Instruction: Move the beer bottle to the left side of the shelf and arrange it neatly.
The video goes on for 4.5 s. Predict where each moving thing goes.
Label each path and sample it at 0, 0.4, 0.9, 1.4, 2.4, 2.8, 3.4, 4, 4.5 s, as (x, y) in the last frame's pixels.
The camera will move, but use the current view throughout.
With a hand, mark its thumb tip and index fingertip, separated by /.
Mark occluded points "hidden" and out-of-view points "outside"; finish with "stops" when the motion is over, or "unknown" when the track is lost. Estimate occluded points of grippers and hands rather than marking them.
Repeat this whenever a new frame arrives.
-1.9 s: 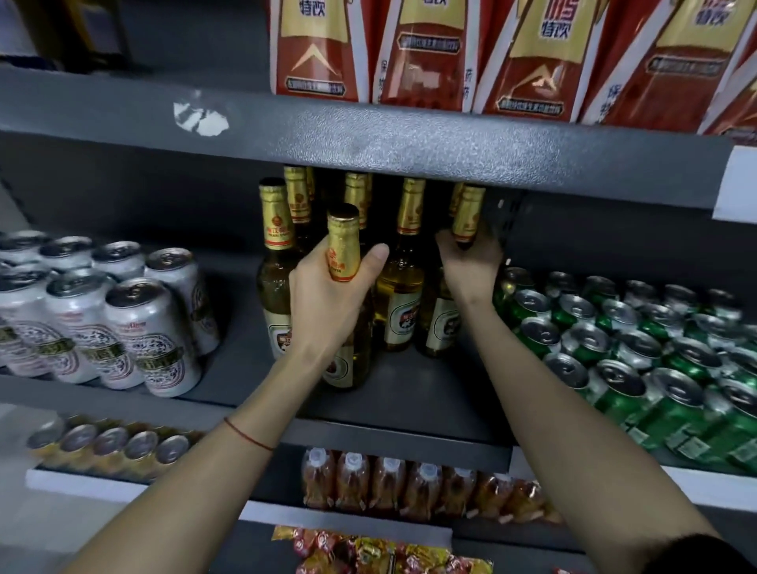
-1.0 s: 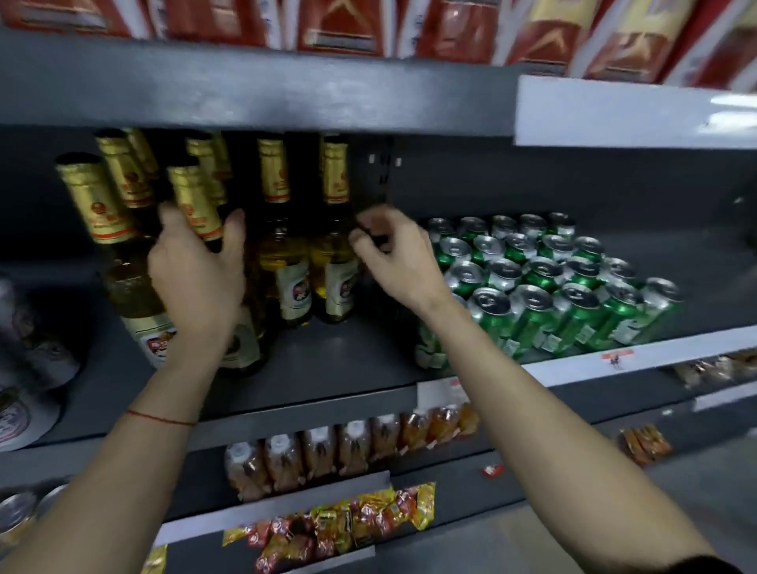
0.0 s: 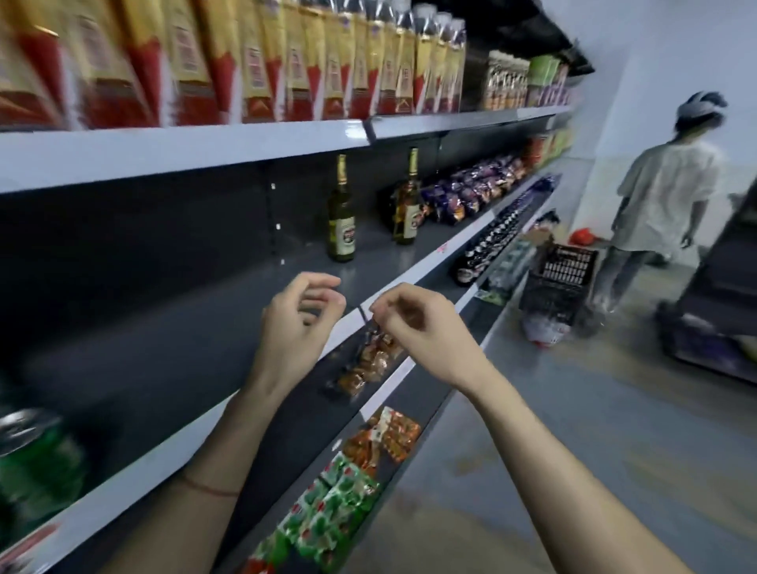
gold-necked beer bottle: (342, 218) (342, 218) (342, 218) (337, 220) (360, 264) (197, 558) hidden hidden hidden
gold-necked beer bottle: (408, 206) (408, 206) (408, 206) (410, 202) (414, 215) (313, 332) outside hidden hidden
left hand: (341, 297)/(340, 286) (384, 218)/(382, 213) (371, 220)/(378, 213) (355, 168)/(332, 178) (376, 217)/(376, 225) (211, 446)/(215, 479) unknown
right hand: (383, 314)/(374, 318) (436, 229)/(429, 223) (405, 175)/(411, 172) (403, 177)/(401, 184) (410, 194)/(418, 201) (294, 314)/(322, 320) outside unknown

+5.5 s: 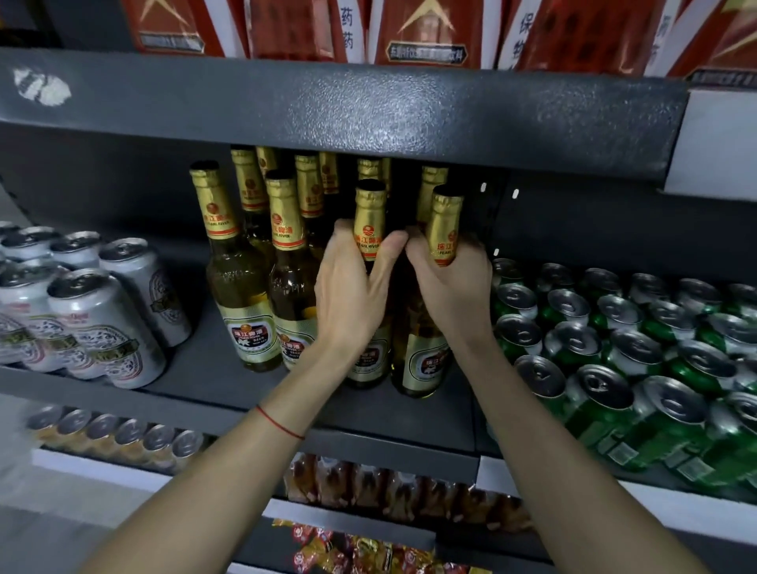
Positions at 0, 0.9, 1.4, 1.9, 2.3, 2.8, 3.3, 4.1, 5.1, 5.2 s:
gold-necked beer bottle: (369, 302) (361, 299) (361, 299) (361, 299) (361, 299) (361, 299) (361, 299) (350, 301) stops
gold-necked beer bottle: (429, 308) (424, 307) (417, 311) (416, 310) (422, 308) (423, 303) (400, 306) (400, 306) (414, 306) (415, 305)
gold-necked beer bottle: (237, 282) (237, 282) (234, 285) (234, 283) (231, 282) (235, 280) (187, 283) (187, 283) (233, 282) (239, 281)
left hand: (395, 230)/(369, 240) (230, 248)/(175, 215) (254, 256)/(254, 246) (253, 253)/(256, 245) (261, 303)/(219, 249) (269, 319)/(241, 281) (218, 286)/(176, 245) (310, 249)/(287, 231) (247, 291)/(255, 278) (261, 290)/(256, 277)
right hand: (412, 232)/(422, 270) (397, 276)/(443, 246) (396, 278)/(417, 262) (393, 275)/(422, 264) (378, 342)/(434, 297) (374, 350)/(433, 312) (370, 309)/(448, 269) (336, 262)/(369, 252) (374, 324)/(414, 292) (376, 325)/(411, 294)

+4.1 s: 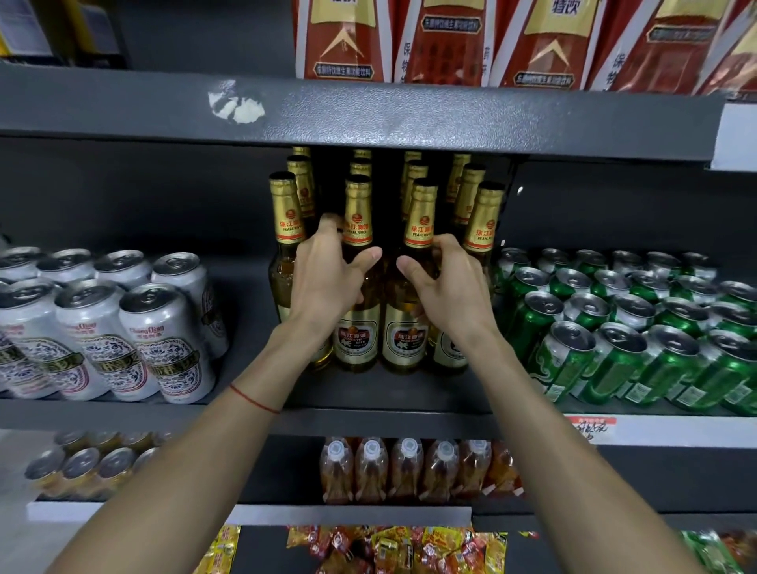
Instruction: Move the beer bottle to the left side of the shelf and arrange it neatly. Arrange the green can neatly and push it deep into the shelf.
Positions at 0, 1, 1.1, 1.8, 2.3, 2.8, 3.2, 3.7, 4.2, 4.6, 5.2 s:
gold-necked beer bottle: (290, 278) (299, 284) (300, 283) (299, 285) (298, 284) (301, 284) (306, 314) stops
left hand: (374, 246)/(353, 232) (323, 288)/(311, 280) (325, 289)/(311, 280) (321, 291)/(310, 280) (324, 287)/(304, 271) (325, 290)/(304, 275) (311, 295)/(261, 285) (624, 342)/(574, 302) (590, 319)/(524, 292) (574, 312)/(523, 294) (556, 318)/(519, 298)
right hand: (404, 254)/(425, 245) (442, 306)/(457, 279) (439, 308)/(456, 281) (437, 303)/(467, 283) (434, 307)/(463, 287) (435, 309)/(466, 289) (452, 312)/(492, 279) (711, 375)/(722, 305) outside outside outside

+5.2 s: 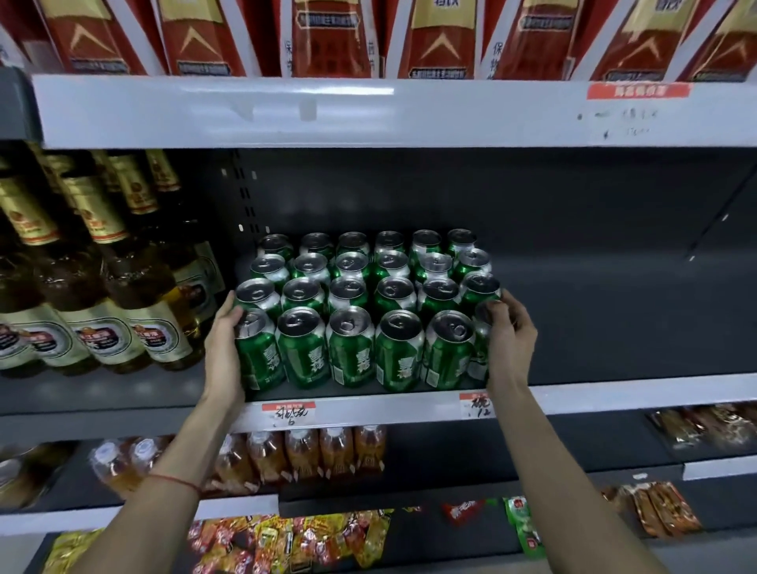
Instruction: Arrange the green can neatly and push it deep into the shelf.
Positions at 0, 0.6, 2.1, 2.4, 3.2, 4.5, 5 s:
left hand: (240, 306)/(234, 287) (311, 309)/(260, 261) (301, 342)/(234, 309) (299, 342)/(236, 308) (235, 303)/(241, 295) (235, 283)/(276, 295) (207, 288)/(239, 289)
right hand: (491, 301)/(493, 291) (457, 301)/(483, 256) (443, 354)/(511, 294) (443, 357)/(497, 300) (480, 307)/(501, 282) (504, 275)/(467, 286) (538, 290)/(501, 288)

